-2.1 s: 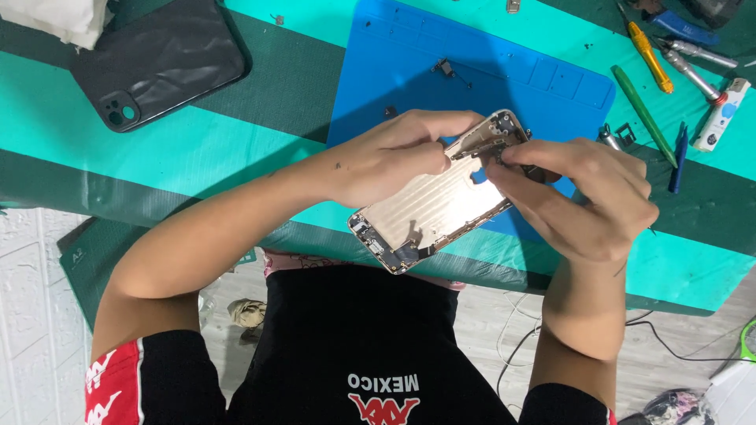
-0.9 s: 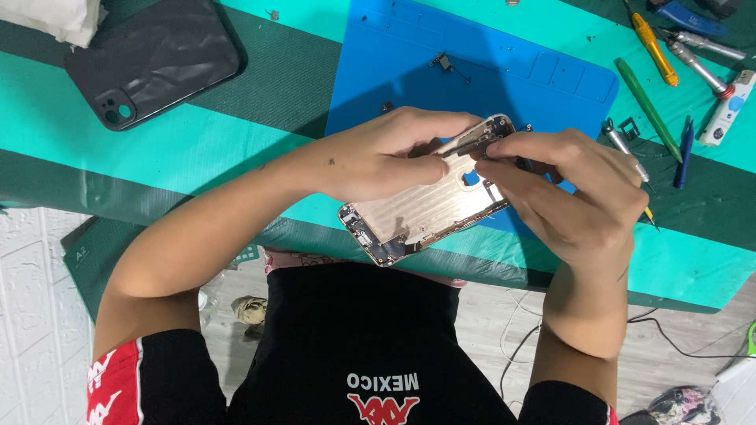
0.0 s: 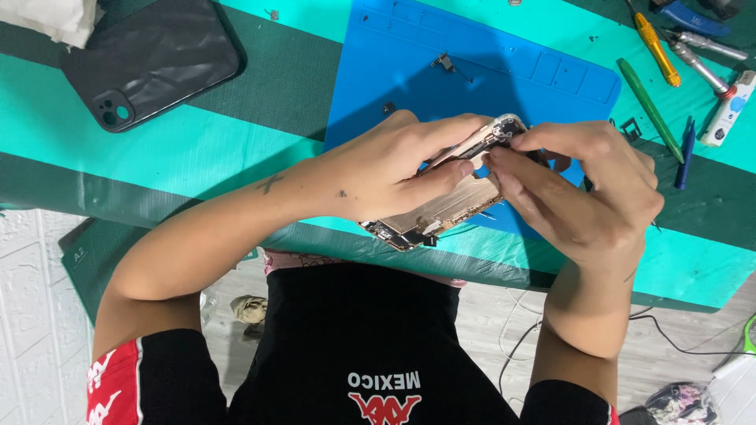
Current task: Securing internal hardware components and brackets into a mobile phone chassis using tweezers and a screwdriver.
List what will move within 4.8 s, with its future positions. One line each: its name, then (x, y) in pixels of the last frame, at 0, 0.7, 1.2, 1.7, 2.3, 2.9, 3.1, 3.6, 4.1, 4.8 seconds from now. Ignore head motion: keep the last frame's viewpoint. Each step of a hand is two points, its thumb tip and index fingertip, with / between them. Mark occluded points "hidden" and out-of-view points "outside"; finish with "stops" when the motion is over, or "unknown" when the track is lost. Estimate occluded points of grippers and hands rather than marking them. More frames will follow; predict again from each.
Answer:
gold phone chassis: (449, 189) (455, 188) (460, 192) (450, 204) (456, 201) (456, 199) (453, 201) (438, 205) stops
left hand: (477, 168)/(506, 148) (472, 171)/(507, 142) (475, 177)/(515, 144) (481, 178)/(483, 188) (480, 185)/(516, 159) (481, 180)/(514, 162) (478, 178)/(508, 169) (475, 175)/(496, 182) (476, 178)/(484, 191) (469, 177)/(493, 180)
right hand: (496, 160)/(494, 154) (514, 160)/(516, 149) (508, 153)/(515, 146) (516, 157)/(522, 162) (525, 153)/(526, 161) (511, 172)/(526, 155) (509, 172)/(525, 148) (509, 161)/(511, 161) (508, 157)/(505, 155) (498, 166)/(486, 161)

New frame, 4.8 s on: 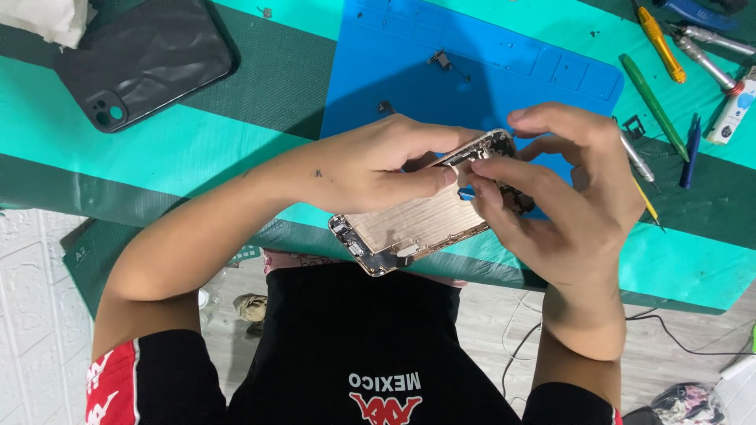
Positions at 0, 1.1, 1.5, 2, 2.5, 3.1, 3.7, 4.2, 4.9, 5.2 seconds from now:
gold phone chassis: (430, 204) (425, 199) (428, 198) (430, 197) (429, 196) (432, 194) (432, 194) (452, 187) (457, 196) (440, 195)
left hand: (462, 177)/(487, 180) (459, 169)/(494, 167) (451, 169)/(501, 138) (449, 168)/(496, 128) (449, 167)/(501, 128) (442, 173)/(503, 132) (445, 173)/(499, 118) (456, 167)/(491, 130) (459, 174)/(494, 135) (455, 159)/(495, 139)
right hand: (491, 167)/(480, 161) (479, 154)/(493, 142) (478, 155)/(490, 140) (478, 155)/(487, 147) (475, 157)/(477, 143) (468, 161)/(474, 139) (470, 155)/(480, 136) (491, 151)/(492, 140) (493, 154)/(502, 148) (488, 157)/(486, 133)

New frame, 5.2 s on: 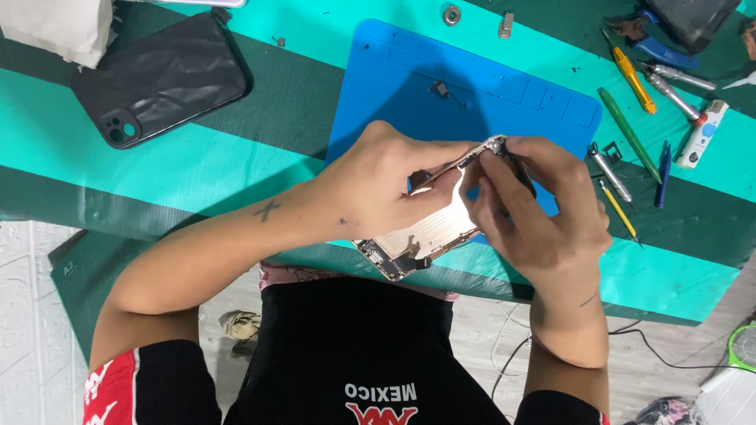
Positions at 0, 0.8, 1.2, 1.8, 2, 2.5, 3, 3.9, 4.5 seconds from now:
left hand: (456, 177)/(493, 159) (449, 179)/(435, 186) (435, 179)/(481, 171) (441, 183)/(478, 164) (440, 181)/(479, 153) (443, 177)/(461, 168) (443, 176)/(484, 148) (452, 173)/(486, 134) (446, 168)/(487, 128)
right hand: (487, 176)/(484, 154) (471, 179)/(473, 166) (483, 171)/(476, 159) (490, 169)/(482, 165) (475, 169)/(478, 152) (463, 177)/(472, 162) (470, 173)/(478, 159) (466, 183)/(483, 147) (456, 182)/(476, 140)

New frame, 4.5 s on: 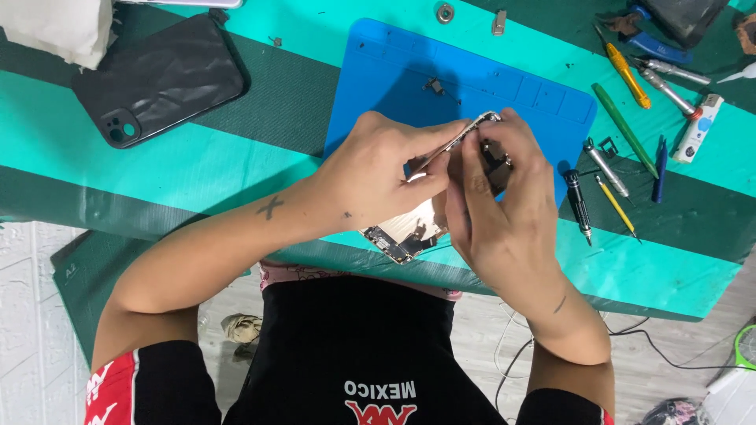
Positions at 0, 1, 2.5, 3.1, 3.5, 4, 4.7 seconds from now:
gold phone chassis: (437, 192) (458, 194) (455, 193) (454, 195) (452, 196) (455, 199) (465, 189)
left hand: (441, 163)/(480, 121) (454, 166)/(484, 130) (438, 170)/(483, 140) (456, 169)/(484, 146) (457, 170)/(481, 148) (457, 176)/(479, 147) (454, 180)/(467, 150)
right hand: (450, 175)/(469, 132) (493, 171)/(494, 143) (489, 177)/(494, 147) (477, 184)/(487, 156) (474, 184)/(486, 157) (479, 185)/(487, 157) (466, 198)/(478, 163)

